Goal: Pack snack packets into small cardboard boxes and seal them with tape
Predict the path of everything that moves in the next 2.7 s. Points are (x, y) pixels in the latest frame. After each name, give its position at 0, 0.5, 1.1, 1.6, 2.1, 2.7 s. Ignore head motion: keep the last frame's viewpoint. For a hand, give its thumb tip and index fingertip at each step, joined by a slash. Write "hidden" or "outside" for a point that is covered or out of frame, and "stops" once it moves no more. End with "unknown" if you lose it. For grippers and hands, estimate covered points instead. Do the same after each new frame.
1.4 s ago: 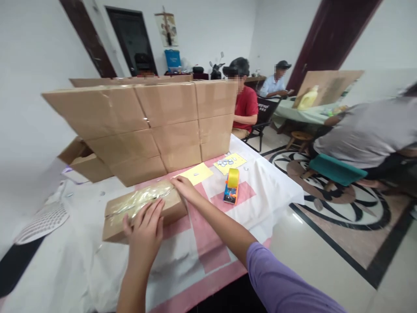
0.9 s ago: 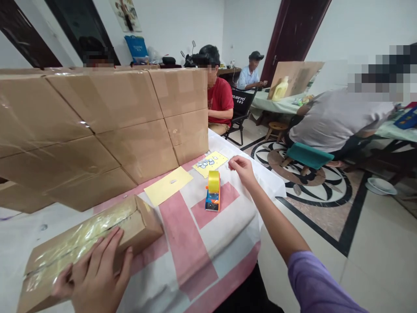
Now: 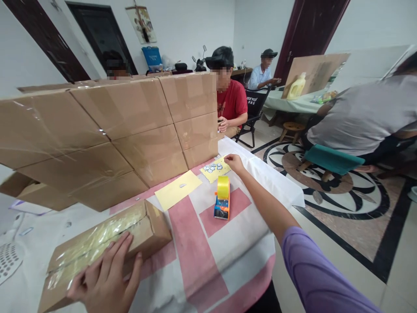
small white and blue sticker: (223, 159) (184, 189) (171, 224) (163, 233) stops
left hand: (137, 253)/(125, 233) (135, 258)/(124, 238) (127, 270)/(129, 252) (128, 269)/(129, 254) (128, 269)/(129, 253) (132, 265)/(130, 252)
right hand: (224, 159)/(223, 160) (182, 193)/(180, 181) (173, 225)/(162, 218) (167, 233)/(158, 224) (163, 234)/(167, 231) (162, 238)/(158, 236)

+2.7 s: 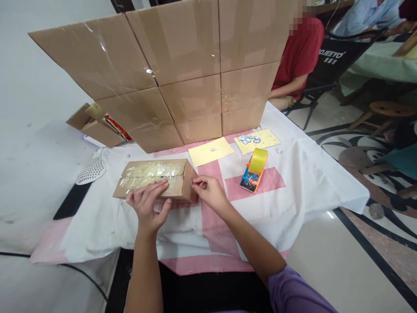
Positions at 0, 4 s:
small taped cardboard box: (156, 180) (286, 104)
left hand: (169, 196)/(168, 187) (187, 216)/(189, 209)
right hand: (192, 186)/(189, 184) (318, 175)/(314, 189)

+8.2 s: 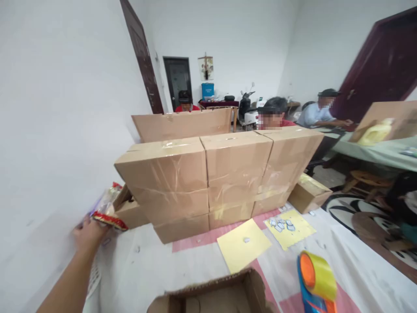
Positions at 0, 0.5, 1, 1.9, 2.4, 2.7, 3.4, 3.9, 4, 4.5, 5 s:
small cardboard box with notched flaps: (208, 298) (208, 298) (208, 298) (208, 298) outside outside outside (217, 305) stops

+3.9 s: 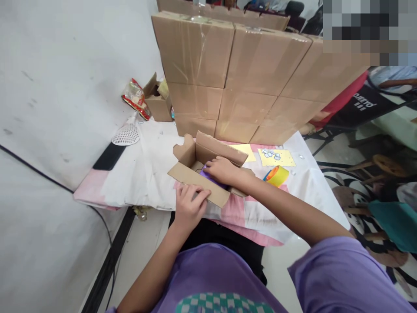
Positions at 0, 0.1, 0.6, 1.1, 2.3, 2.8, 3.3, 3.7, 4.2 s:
small cardboard box with notched flaps: (207, 171) (207, 171) (207, 172) (208, 170) (206, 167) (212, 171) (210, 172) (214, 176) (214, 184)
purple packet: (208, 175) (208, 174) (210, 176) (205, 170) (216, 169) hidden hidden hidden hidden
tape dispenser with yellow roll: (276, 177) (276, 177) (276, 177) (276, 177) (276, 177) (276, 177) (276, 177) (276, 177) (274, 189)
left hand: (202, 194)/(209, 193) (202, 194)/(209, 192) (200, 194)/(208, 192) (201, 191)/(209, 191) (188, 168)/(179, 145) unknown
right hand: (210, 175)/(206, 173) (211, 179)/(202, 171) (214, 188)/(203, 172) (209, 175)/(204, 169) (235, 180)/(229, 177) (241, 175)/(238, 160) (240, 183)/(237, 166) (247, 180)/(243, 169) (297, 187)/(296, 188)

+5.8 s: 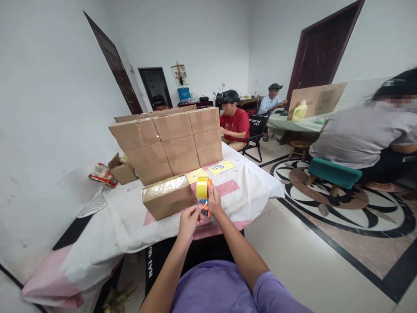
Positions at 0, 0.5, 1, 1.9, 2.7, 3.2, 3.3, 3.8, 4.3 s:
tape dispenser with yellow roll: (203, 195) (204, 195) (203, 196) (204, 202) (209, 207) (210, 207) (210, 207) (211, 198) (212, 196)
left hand: (204, 205)/(205, 212) (204, 207)/(205, 214) (203, 208)/(205, 214) (203, 211)/(206, 217) (210, 211)/(211, 222) (209, 211)/(210, 223) stops
right hand: (210, 186)/(207, 193) (210, 186)/(207, 194) (210, 187)/(207, 194) (202, 191)/(202, 190) (210, 194)/(209, 190) (206, 192)/(207, 191) (205, 193)/(206, 192) (209, 182)/(209, 182) (212, 178)/(211, 179)

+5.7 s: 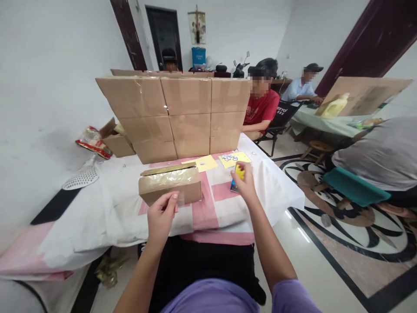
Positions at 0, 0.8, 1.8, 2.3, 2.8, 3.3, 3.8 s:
left hand: (176, 194)/(179, 193) (174, 190)/(171, 173) (183, 188)/(187, 175) (185, 188)/(188, 171) stops
right hand: (232, 170)/(236, 165) (199, 162)/(201, 166) (217, 146)/(218, 141) (243, 156)/(243, 158) (236, 159)/(236, 158) (235, 158)/(234, 158) (237, 155)/(235, 155)

